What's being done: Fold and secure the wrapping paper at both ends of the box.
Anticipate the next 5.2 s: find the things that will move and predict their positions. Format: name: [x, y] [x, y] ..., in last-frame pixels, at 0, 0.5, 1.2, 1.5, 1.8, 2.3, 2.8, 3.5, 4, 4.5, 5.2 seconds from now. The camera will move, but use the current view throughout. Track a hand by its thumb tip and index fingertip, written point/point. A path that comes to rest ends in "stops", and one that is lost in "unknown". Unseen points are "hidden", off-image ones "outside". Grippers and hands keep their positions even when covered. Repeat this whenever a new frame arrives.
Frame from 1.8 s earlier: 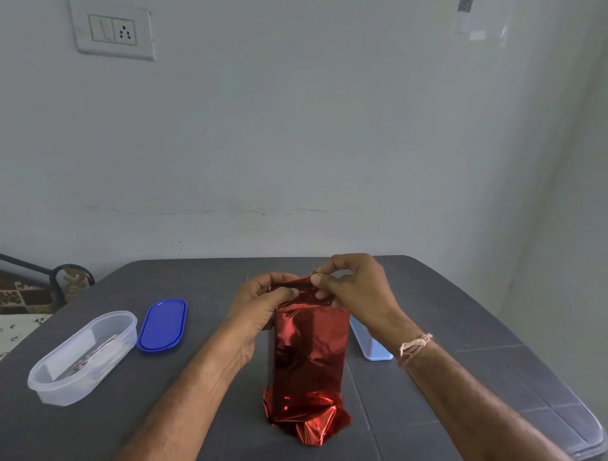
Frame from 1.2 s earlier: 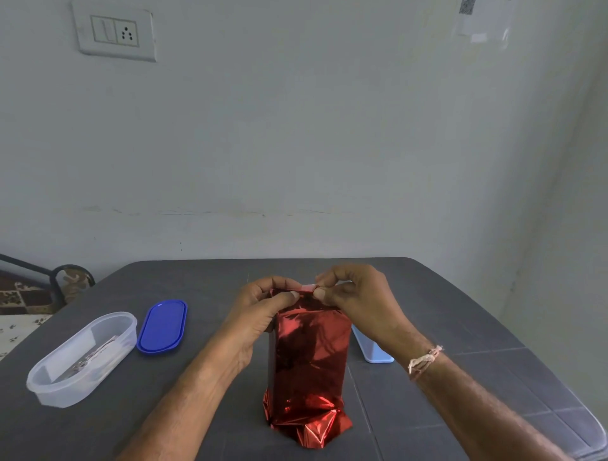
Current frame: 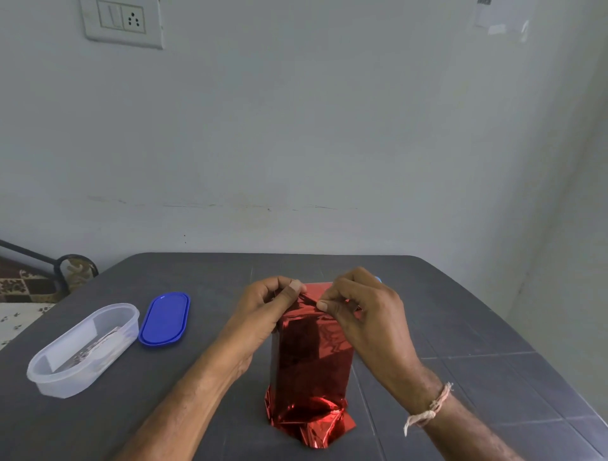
box wrapped in red foil paper: [312, 361] [312, 363] [311, 362] [308, 350] stops
left hand: [299, 281]/[307, 292] [301, 299]/[309, 293] [298, 284]/[309, 295] [305, 291]/[314, 285] [305, 285]/[317, 282] [303, 275]/[319, 273] [323, 291]/[329, 282] stops
right hand: [322, 300]/[326, 305] [323, 301]/[327, 307] [329, 312]/[328, 308] [333, 302]/[331, 300] [333, 301]/[334, 298] [336, 302]/[336, 301] [350, 303]/[347, 291] [393, 305]/[396, 317] [385, 313]/[394, 317] [385, 316]/[390, 319] [391, 327]/[395, 338]

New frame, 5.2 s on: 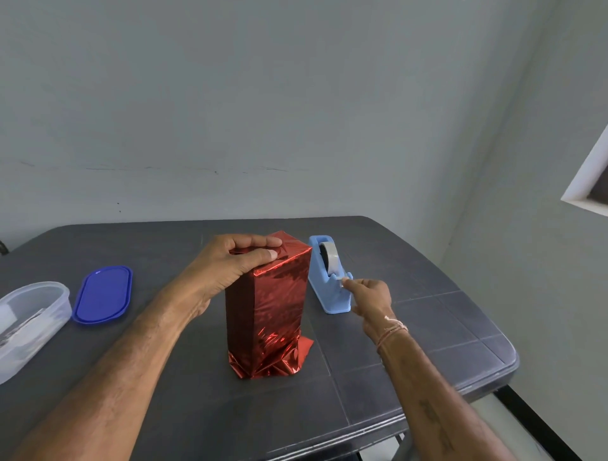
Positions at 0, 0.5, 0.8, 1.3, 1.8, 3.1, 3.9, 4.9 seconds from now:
piece of clear tape: hidden hidden hidden [347, 294] [346, 288] [289, 212] [282, 225] [275, 224]
left hand: [276, 251]/[280, 241] [276, 252]/[280, 241] [276, 251]/[280, 241] [276, 252]/[281, 241] [277, 252]/[281, 241] [280, 252]/[285, 241] [280, 229]/[275, 226] [273, 226]/[270, 230]
right hand: [344, 281]/[347, 290] [340, 284]/[343, 291] [336, 283]/[333, 292] [342, 295]/[345, 309] [341, 289]/[340, 291] [296, 236]/[288, 216] [286, 239]/[280, 234] [283, 242]/[279, 230]

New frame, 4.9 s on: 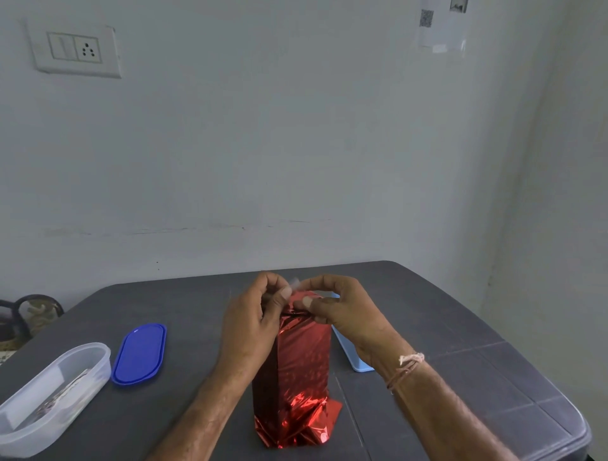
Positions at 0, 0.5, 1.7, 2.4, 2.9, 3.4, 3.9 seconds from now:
piece of clear tape: [295, 284] [298, 281] [301, 301] [299, 312] [300, 312] [303, 313] [306, 318]
left hand: [292, 287]/[290, 290] [280, 288]/[275, 267] [292, 312]/[292, 308] [293, 313]/[293, 309] [295, 305]/[294, 311] [300, 310]/[293, 311] [297, 310]/[292, 309]
right hand: [303, 301]/[299, 289] [308, 290]/[304, 295] [302, 302]/[317, 314] [301, 316]/[324, 323] [300, 313]/[318, 326] [304, 314]/[317, 329] [312, 322]/[317, 333]

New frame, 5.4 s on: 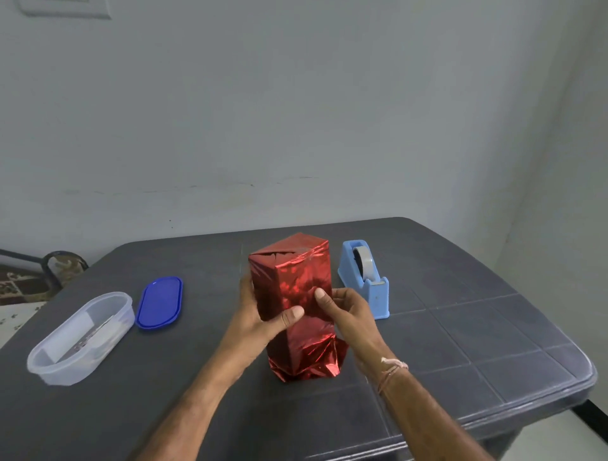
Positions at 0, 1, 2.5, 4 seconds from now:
box wrapped in red foil paper: [295, 306] [305, 282] [297, 293] [289, 295]
left hand: [307, 311]/[274, 269] [274, 319]/[278, 292] [284, 281]/[272, 241] [285, 280]/[274, 237]
right hand: [313, 294]/[322, 297] [359, 261]/[317, 274] [323, 248]/[331, 216] [264, 264]/[266, 235]

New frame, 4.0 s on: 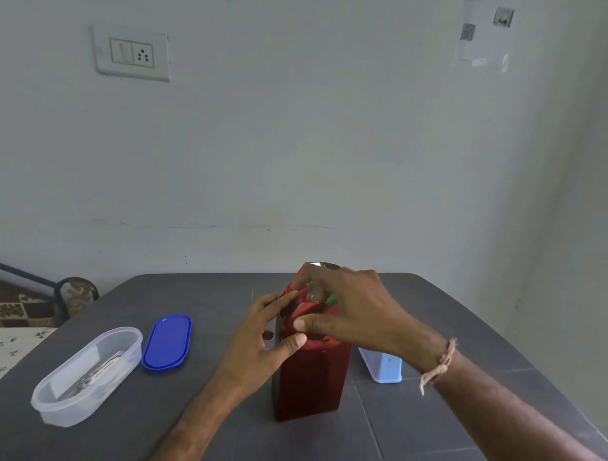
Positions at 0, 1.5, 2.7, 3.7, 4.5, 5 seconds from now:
left hand: [306, 334]/[299, 289] [299, 325]/[297, 308] [296, 310]/[276, 287] [300, 312]/[328, 299] stops
right hand: [293, 318]/[295, 288] [337, 318]/[336, 310] [336, 301]/[339, 300] [341, 278]/[332, 285] [318, 282]/[322, 282] [320, 285]/[324, 284]

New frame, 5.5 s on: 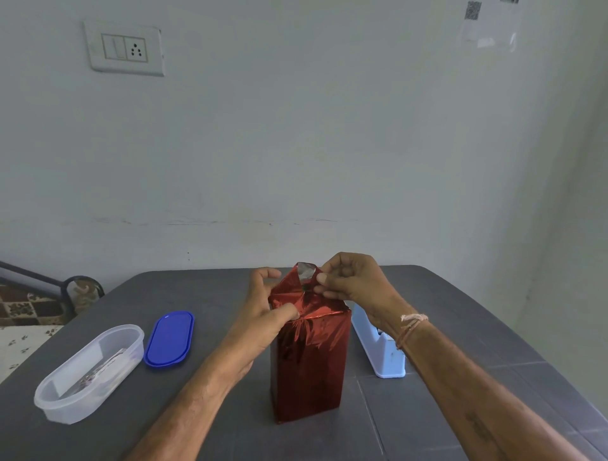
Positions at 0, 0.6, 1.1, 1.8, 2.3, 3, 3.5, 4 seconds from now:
left hand: [295, 310]/[285, 277] [295, 314]/[299, 292] [294, 314]/[301, 298] [291, 314]/[299, 302] [294, 317]/[298, 310] [293, 303]/[295, 309] [301, 296]/[300, 305] [305, 307]/[317, 290]
right hand: [319, 280]/[323, 278] [322, 286]/[325, 285] [322, 294]/[323, 289] [322, 304]/[324, 302] [322, 308]/[326, 308] [322, 316]/[322, 313] [326, 312]/[324, 310] [322, 308]/[317, 303]

